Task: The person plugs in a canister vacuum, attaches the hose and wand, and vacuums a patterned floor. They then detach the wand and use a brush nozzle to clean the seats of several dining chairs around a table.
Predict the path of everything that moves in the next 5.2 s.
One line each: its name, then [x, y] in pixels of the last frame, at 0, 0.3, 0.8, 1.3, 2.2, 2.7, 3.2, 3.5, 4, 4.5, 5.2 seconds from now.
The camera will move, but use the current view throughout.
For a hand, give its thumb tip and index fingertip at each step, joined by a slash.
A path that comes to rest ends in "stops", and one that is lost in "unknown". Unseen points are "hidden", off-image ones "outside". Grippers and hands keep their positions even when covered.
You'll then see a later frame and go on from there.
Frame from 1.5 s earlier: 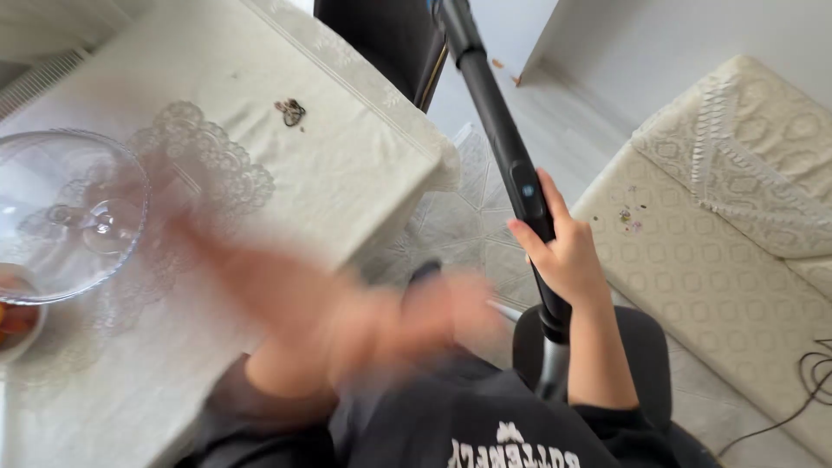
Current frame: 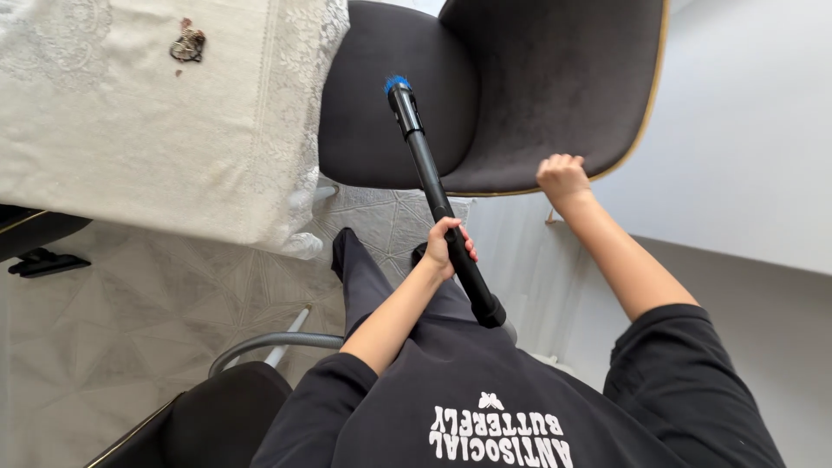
black vacuum hose handle with blue brush nozzle: [439, 205] [475, 204] [454, 163] [477, 127] [457, 125] [478, 148] [400, 175] [452, 194] [451, 216] [466, 159] [387, 180]
dark grey velvet chair with gold trim: [487, 97] [546, 139] [532, 145] stops
left hand: [457, 217]/[465, 234] [493, 213]/[496, 234] [471, 174]/[472, 203] [484, 152]/[471, 125] [463, 148]/[451, 126] [477, 168]/[474, 145] [409, 196]/[394, 177] [455, 220]/[446, 195] [448, 236]/[447, 212] [461, 190]/[459, 156] [398, 202]/[381, 182]
right hand: [550, 166]/[554, 168] [611, 218]/[613, 218] [448, 243]/[480, 203] [439, 173]/[473, 162] [430, 179]/[461, 154] [434, 194]/[470, 179] [392, 235]/[412, 202] [422, 248]/[451, 228] [400, 249]/[438, 241] [406, 213]/[439, 194] [386, 236]/[398, 205]

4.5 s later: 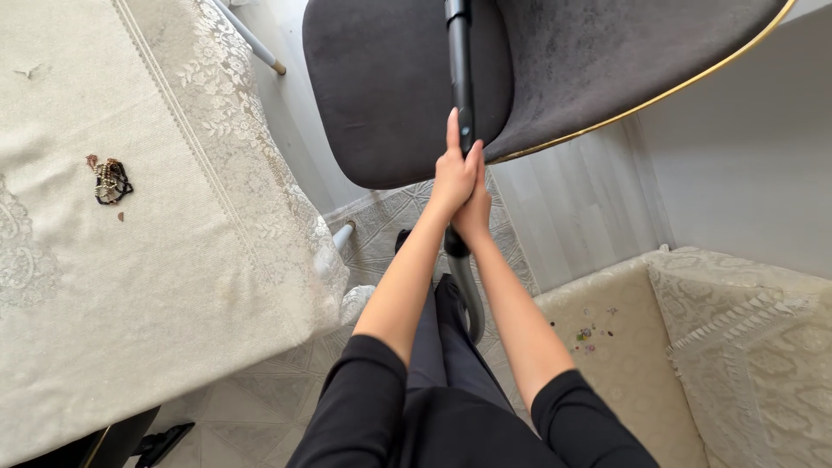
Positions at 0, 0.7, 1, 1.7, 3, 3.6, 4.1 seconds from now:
black vacuum hose handle with blue brush nozzle: [464, 107] [394, 187] [472, 188] [459, 149] [493, 152] [422, 231] [500, 187]
left hand: [482, 144]/[454, 109] [420, 201]/[389, 192] [492, 217]/[467, 194] [468, 179]/[452, 145] [508, 178]/[490, 148] [450, 243]/[416, 233] [527, 257]/[508, 208]
right hand: [436, 208]/[457, 164] [429, 243]/[421, 204] [479, 261]/[495, 223] [428, 221]/[464, 183] [468, 211]/[499, 180] [455, 292]/[454, 247] [502, 304]/[536, 252]

